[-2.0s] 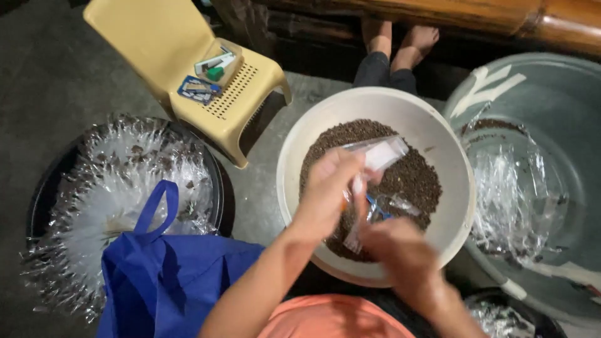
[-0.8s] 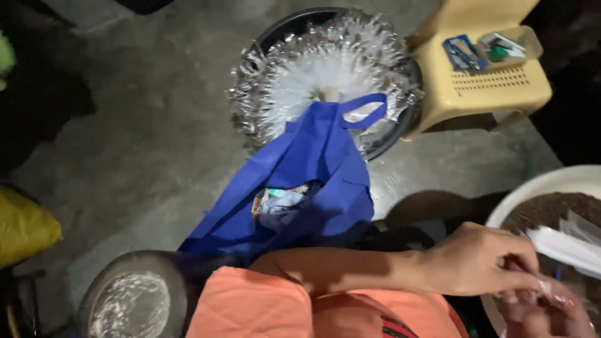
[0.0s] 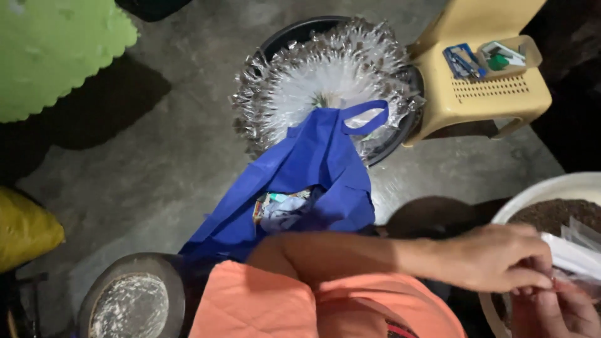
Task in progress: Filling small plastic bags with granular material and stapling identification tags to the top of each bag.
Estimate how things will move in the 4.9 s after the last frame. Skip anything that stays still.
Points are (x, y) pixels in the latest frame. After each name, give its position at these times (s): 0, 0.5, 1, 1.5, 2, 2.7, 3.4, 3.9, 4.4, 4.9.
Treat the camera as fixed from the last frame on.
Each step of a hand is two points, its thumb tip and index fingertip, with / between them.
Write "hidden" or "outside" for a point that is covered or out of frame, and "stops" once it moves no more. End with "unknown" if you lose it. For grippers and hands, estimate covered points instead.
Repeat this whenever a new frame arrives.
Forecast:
small blue scoop: (566, 284) (566, 284) (566, 284) (581, 304) outside outside outside outside outside outside
blue tote bag: (296, 188) (301, 197) (324, 188) (437, 168) stops
small clear plastic bag: (560, 282) outside outside hidden hidden hidden hidden hidden hidden hidden
small clear plastic bag: hidden (535, 291) (535, 291) (595, 298) outside outside outside outside outside outside
left hand: (546, 286)/(543, 272) (390, 151)/(386, 135) (362, 131)/(358, 126) (591, 311)/(585, 304) outside outside outside outside outside outside
right hand: (551, 291)/(553, 281) (555, 320)/(574, 308) outside (559, 305)/(575, 299) outside outside outside outside outside outside

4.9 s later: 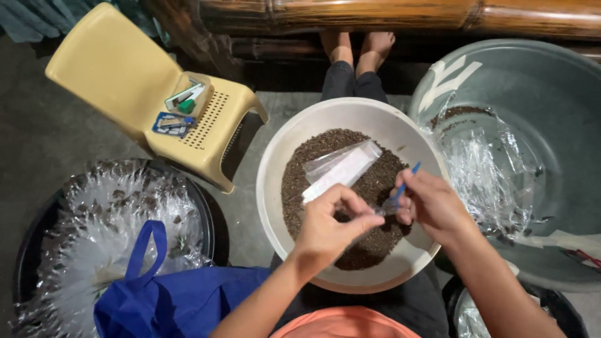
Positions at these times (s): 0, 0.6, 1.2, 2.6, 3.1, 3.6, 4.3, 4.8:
small blue scoop: (402, 189) (423, 188) hidden (416, 192) hidden hidden (364, 236) (364, 236)
stack of empty plastic bags: (342, 171) (342, 171) (342, 171) (342, 171) (342, 171) (339, 165) (360, 179) (362, 162)
small clear plastic bag: (377, 214) (396, 209) hidden (382, 198) (368, 167) hidden hidden hidden
left hand: (383, 218)/(364, 214) (406, 221)/(390, 199) (416, 149)/(403, 144) (371, 201)/(369, 190) (331, 107)/(334, 108) (363, 173)/(356, 152) (368, 172)/(358, 153) (358, 178)/(353, 163)
right hand: (404, 173)/(397, 187) (420, 186)/(411, 192) (366, 183)/(370, 165) (390, 195)/(384, 199) (401, 209)/(401, 207) (414, 205)/(419, 187) (358, 179)/(358, 149) (389, 171)/(387, 153)

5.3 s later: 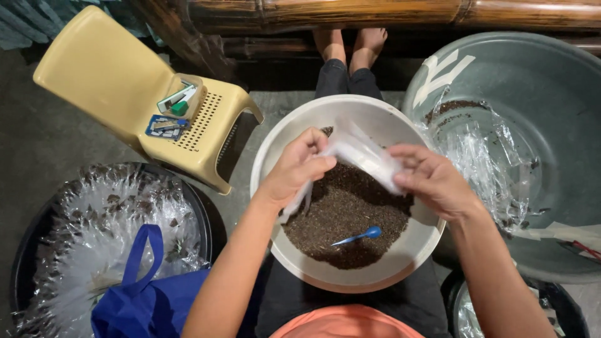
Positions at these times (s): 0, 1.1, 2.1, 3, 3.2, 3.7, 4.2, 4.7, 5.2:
small blue scoop: (361, 236) (361, 236) (361, 236) (421, 184) (415, 184) (402, 184) (391, 184) (397, 183) (405, 181)
stack of empty plastic bags: (346, 150) (366, 181) (336, 158) (332, 170) stops
small clear plastic bag: hidden hidden hidden hidden hidden hidden (369, 203) (393, 178) (438, 165)
left hand: (333, 160)/(325, 149) (367, 145)/(374, 161) (333, 158)/(316, 151) (385, 204)/(384, 196) (388, 210)/(385, 207) (397, 185)/(402, 181) (374, 202)/(359, 197) (405, 189)/(393, 170) (381, 185)/(386, 194)
right hand: (396, 182)/(392, 151) (383, 136)/(394, 155) (370, 218)/(366, 216) (422, 190)/(420, 183) (410, 194)/(408, 188) (372, 202)/(362, 186) (385, 186)/(382, 200) (425, 185)/(423, 167) (482, 144)/(471, 163)

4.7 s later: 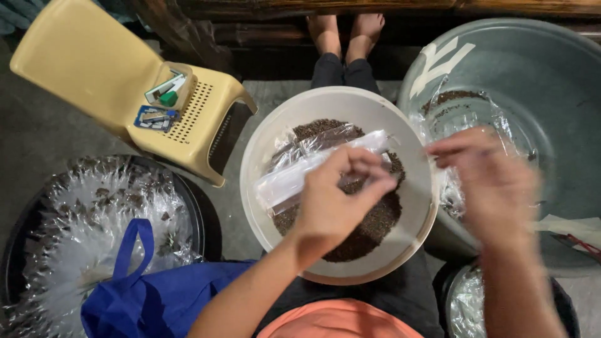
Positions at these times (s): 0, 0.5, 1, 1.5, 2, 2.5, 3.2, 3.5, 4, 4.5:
small blue scoop: (389, 178) (395, 176) (401, 175) (396, 191) (408, 203) (394, 200) (377, 195) (370, 194) (399, 193) hidden
small clear plastic bag: (383, 175) (431, 161) (378, 194) (368, 180) (382, 199) (433, 150) hidden hidden hidden hidden
small clear plastic bag: hidden hidden hidden hidden hidden hidden (341, 188) (320, 205) (365, 227) (375, 162)
left hand: (395, 186)/(384, 166) (372, 181)/(377, 190) (368, 194)/(386, 194) (367, 175)/(374, 168) (377, 206)/(378, 198) (374, 131)/(378, 146) (375, 196)/(372, 187) (336, 178)/(310, 168) (381, 230)/(371, 215) (383, 172)/(369, 153)
right hand: (417, 181)/(415, 162) (477, 139)/(465, 158) (385, 169)/(385, 168) (369, 190)/(371, 184) (383, 197)/(383, 189) (459, 188)/(459, 188) (355, 198)/(349, 199) (366, 191)/(367, 199) (402, 180)/(391, 189) (350, 201)/(349, 195)

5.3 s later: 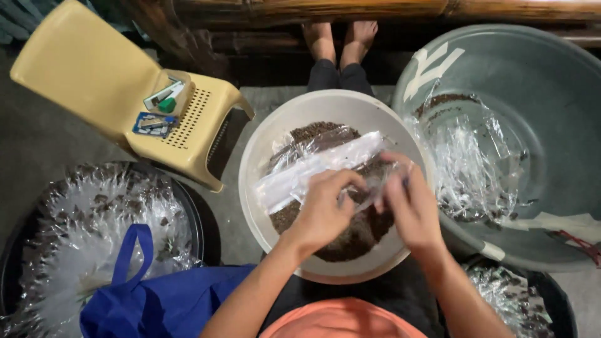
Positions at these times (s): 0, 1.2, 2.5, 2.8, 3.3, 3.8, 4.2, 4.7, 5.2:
small blue scoop: hidden (400, 225) (368, 186) (390, 186) (384, 190) (380, 194) (376, 196) hidden hidden
small clear plastic bag: (377, 186) (338, 172) hidden hidden hidden hidden hidden hidden hidden
small clear plastic bag: hidden (336, 201) (335, 222) (361, 229) (359, 189) (347, 213) (352, 190) (365, 215) (449, 162)
left hand: (348, 193)/(365, 184) (287, 122)/(289, 120) (351, 209)/(336, 202) (375, 215)/(361, 196) (390, 201)/(378, 163) (342, 187)/(353, 172) (348, 182)/(353, 176) (363, 201)/(365, 196) (363, 150)/(353, 124)
right hand: (387, 182)/(371, 171) (377, 212)/(377, 213) (368, 176)/(359, 187) (407, 167)/(392, 175) (366, 193)/(362, 190) (355, 214)/(352, 215) (358, 198)/(358, 193) (373, 202)/(373, 194) (470, 176)/(473, 178)

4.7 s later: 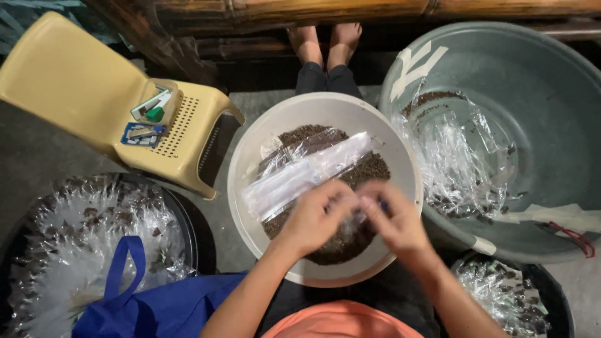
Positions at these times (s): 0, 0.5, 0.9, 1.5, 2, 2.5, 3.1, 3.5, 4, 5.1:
small blue scoop: hidden hidden hidden (373, 187) (370, 179) (442, 142) (470, 161) (439, 179) (405, 199) (470, 173)
small clear plastic bag: (353, 214) (436, 157) (433, 167) hidden hidden hidden hidden hidden hidden hidden
small clear plastic bag: hidden hidden (360, 188) (353, 208) (336, 211) (353, 211) (404, 168) (366, 197) (371, 203) (428, 159)
left hand: (350, 201)/(352, 196) (350, 149)/(339, 124) (352, 177)/(353, 172) (373, 172)/(377, 169) (355, 197)/(334, 188) (367, 187)/(360, 173) (354, 175)/(360, 180) (349, 198)/(363, 192) (358, 206)/(357, 197) (377, 140)/(373, 148)
right hand: (362, 201)/(362, 193) (457, 171)/(460, 172) (448, 164)/(461, 155) (364, 190)/(357, 184) (363, 179)/(361, 192) (433, 134)/(409, 152) (433, 150)/(431, 164) (383, 184)/(364, 183) (375, 203)/(373, 208) (452, 167)/(456, 169)

